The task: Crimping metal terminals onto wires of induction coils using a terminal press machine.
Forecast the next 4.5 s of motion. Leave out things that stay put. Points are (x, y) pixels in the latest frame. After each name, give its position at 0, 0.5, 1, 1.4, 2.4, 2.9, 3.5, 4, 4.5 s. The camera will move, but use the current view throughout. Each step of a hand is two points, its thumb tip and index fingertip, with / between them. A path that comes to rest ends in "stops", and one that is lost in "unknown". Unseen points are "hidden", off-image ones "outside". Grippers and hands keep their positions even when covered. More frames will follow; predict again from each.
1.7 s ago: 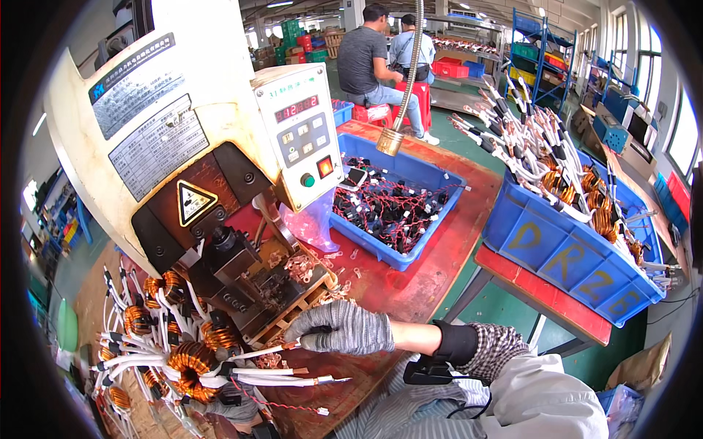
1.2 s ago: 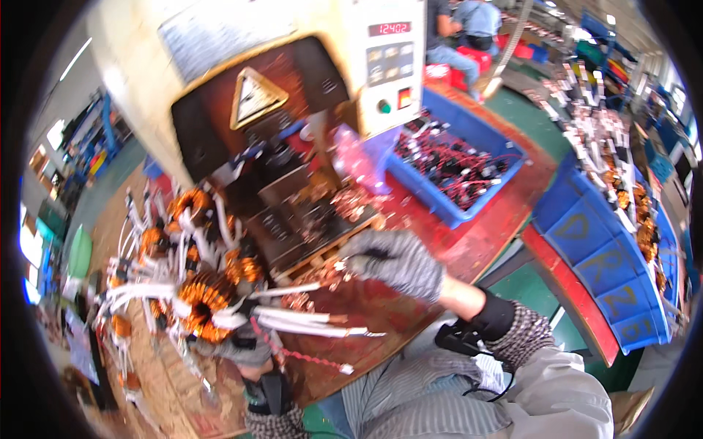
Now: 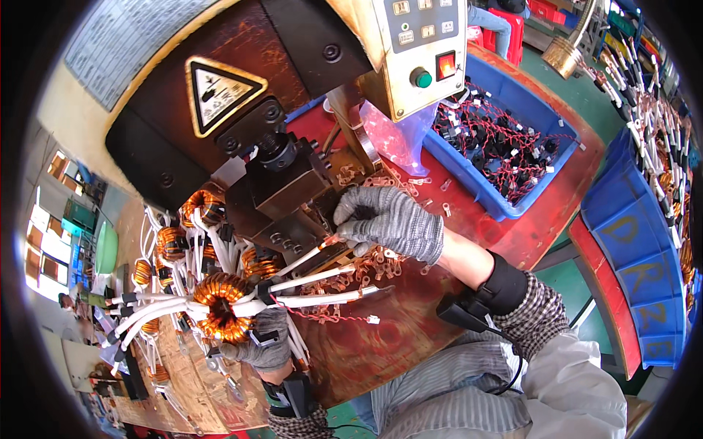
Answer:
copper ring terminal: (330, 240) (329, 225) (328, 225) (319, 231) hidden hidden (359, 309) (367, 309) (365, 315)
left hand: (212, 348)/(223, 291) (216, 345)/(220, 287) (211, 346)/(212, 297) (210, 349)/(214, 291) (223, 315)/(233, 300) (220, 329)/(242, 295) (218, 329)/(239, 285) (225, 342)/(232, 286) (220, 344)/(227, 289)
right hand: (345, 232)/(339, 222) (332, 219)/(328, 211) (335, 221)/(331, 212) (355, 189)/(355, 182) (344, 307)/(334, 289) (346, 301)/(359, 282) (377, 269)/(374, 255) (401, 242)/(393, 230) (372, 279)/(361, 268)

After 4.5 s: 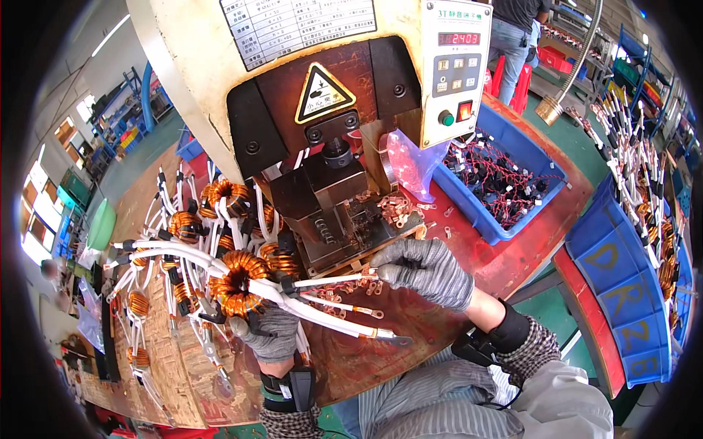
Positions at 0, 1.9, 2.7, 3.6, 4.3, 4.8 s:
copper toroidal coil with white leads: (239, 282) (239, 278) (220, 281) (259, 280) (177, 276) (190, 169)
copper ring terminal: (371, 313) (343, 274) hidden hidden hidden hidden
copper ring terminal: (371, 272) (342, 233) hidden hidden hidden hidden
left hand: (228, 324)/(243, 274) (245, 305)/(241, 271) (224, 294)/(232, 271) (246, 318)/(278, 264) (149, 301)/(175, 263) (198, 193)/(197, 174)
right hand: (385, 275)/(376, 266) (365, 211)/(362, 201) (360, 248)/(357, 229) (387, 337)/(387, 334) (470, 303)/(466, 299) (469, 297)/(470, 285)

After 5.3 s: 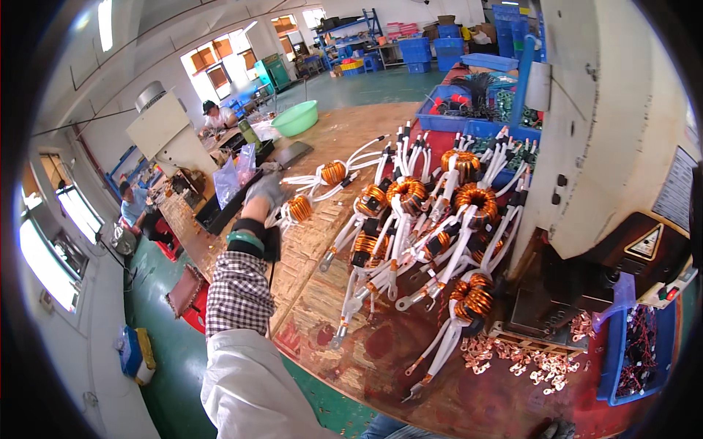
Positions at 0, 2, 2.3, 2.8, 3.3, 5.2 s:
copper toroidal coil with white leads: (333, 172) (317, 173) (263, 166) (250, 301) (392, 347) (471, 342)
left hand: (278, 194)/(267, 178) (295, 183)/(279, 185) (244, 181)/(241, 182) (245, 350)/(249, 346) (367, 416)/(343, 398) (440, 346)/(482, 334)
right hand: (549, 425)/(559, 420) (560, 422)/(561, 423) (557, 421)/(562, 414) outside/(426, 435) (333, 400)/(354, 361) (512, 408)/(493, 414)

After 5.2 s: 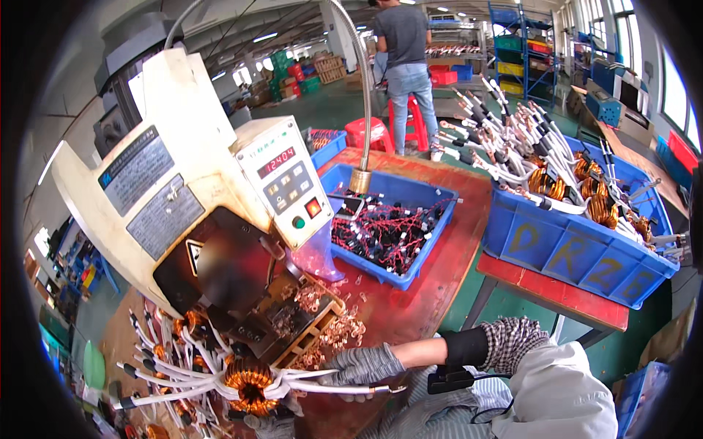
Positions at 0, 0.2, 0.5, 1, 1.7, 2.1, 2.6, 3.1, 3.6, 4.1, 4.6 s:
copper toroidal coil with white leads: (250, 387) (255, 388) (245, 390) (233, 401) (232, 391) (237, 396) (240, 399) (249, 401) (258, 403) (278, 389) (289, 406)
small black ring component with red twisted wire: hidden hidden hidden hidden hidden (350, 347) (333, 353) (321, 369) (309, 386) (297, 401) (349, 408)
left hand: (242, 407)/(267, 375) (236, 399)/(261, 368) (229, 402)/(252, 370) (227, 416)/(247, 382) (219, 422)/(238, 374) (232, 433)/(252, 376) (236, 437)/(244, 384) (239, 395)/(254, 374) (271, 401)/(268, 377) (243, 405)/(271, 372) (292, 409)/(309, 398)
right hand: (322, 384)/(333, 396) (326, 378)/(337, 376) (314, 360)/(334, 375) (354, 269)/(354, 258) (399, 169)/(398, 158) (351, 360)/(341, 342) (343, 368)/(330, 347) (328, 380)/(316, 363) (319, 387)/(304, 369) (318, 384)/(312, 378) (284, 391)/(276, 388)

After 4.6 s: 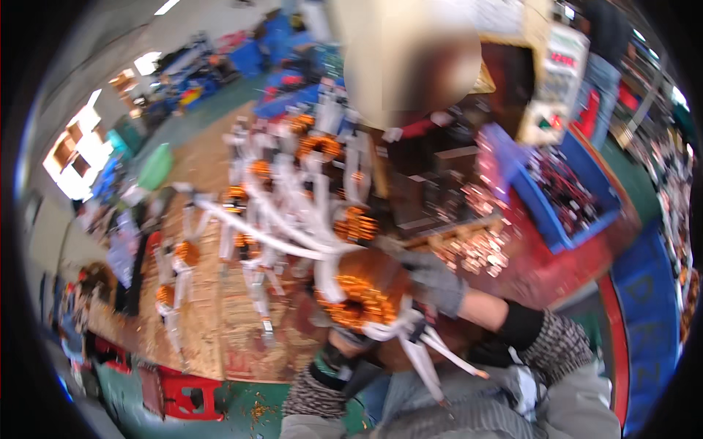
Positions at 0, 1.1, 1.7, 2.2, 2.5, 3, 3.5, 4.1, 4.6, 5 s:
copper toroidal coil with white leads: (360, 291) (315, 242) (316, 240) (318, 241) (319, 240) (323, 236) (332, 214) stops
small black ring component with red twisted wire: (415, 327) (368, 248) (367, 247) (368, 249) (367, 248) (372, 244) (376, 220) (380, 225) stops
copper ring terminal: hidden hidden (458, 287) (454, 271) (449, 256) (453, 249) (447, 214) (440, 205) (440, 205) (428, 209)
left hand: (362, 295)/(385, 294) (281, 266)/(321, 230) (280, 264)/(317, 225) (281, 267)/(317, 227) (281, 265)/(318, 227) (296, 258)/(309, 224) (309, 239)/(328, 206) stops
right hand: (402, 279)/(390, 270) (470, 267)/(473, 259) (462, 296)/(462, 280) (460, 277)/(459, 272) (463, 260)/(455, 251) (465, 250)/(453, 243) (457, 211)/(449, 204) (447, 202)/(441, 197) (451, 203)/(450, 195) (477, 186)/(476, 184)

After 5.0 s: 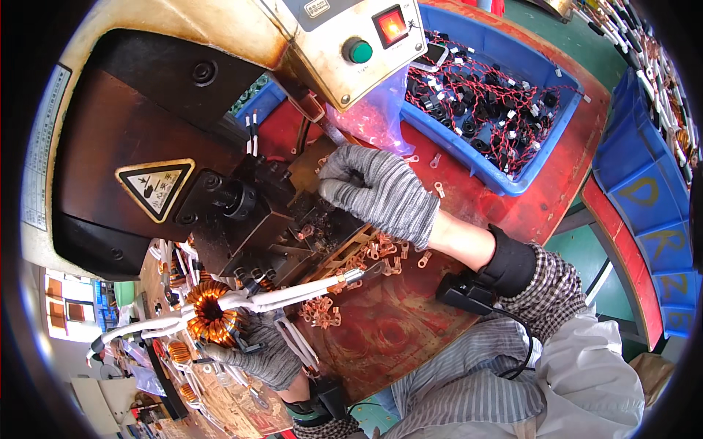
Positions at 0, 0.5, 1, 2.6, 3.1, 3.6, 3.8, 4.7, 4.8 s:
copper toroidal coil with white leads: (213, 312) hidden hidden hidden (217, 319) (215, 317) (216, 321) (230, 348) (252, 382)
small black ring component with red twisted wire: (264, 283) hidden hidden hidden (255, 298) (249, 300) (249, 304) (276, 322) (295, 357)
copper ring terminal: (305, 232) hidden hidden hidden (327, 264) (315, 264) (314, 268) hidden hidden
copper ring terminal: hidden hidden hidden (312, 270) (304, 240) (299, 237) (298, 242) hidden hidden
right hand: (328, 190)/(331, 182) (335, 326)/(339, 317) (340, 283)/(346, 282) (325, 266)/(311, 258) (309, 231)/(304, 227) (308, 229)/(305, 222) (307, 235)/(306, 229) (321, 369)/(278, 327) (338, 380)/(298, 343)

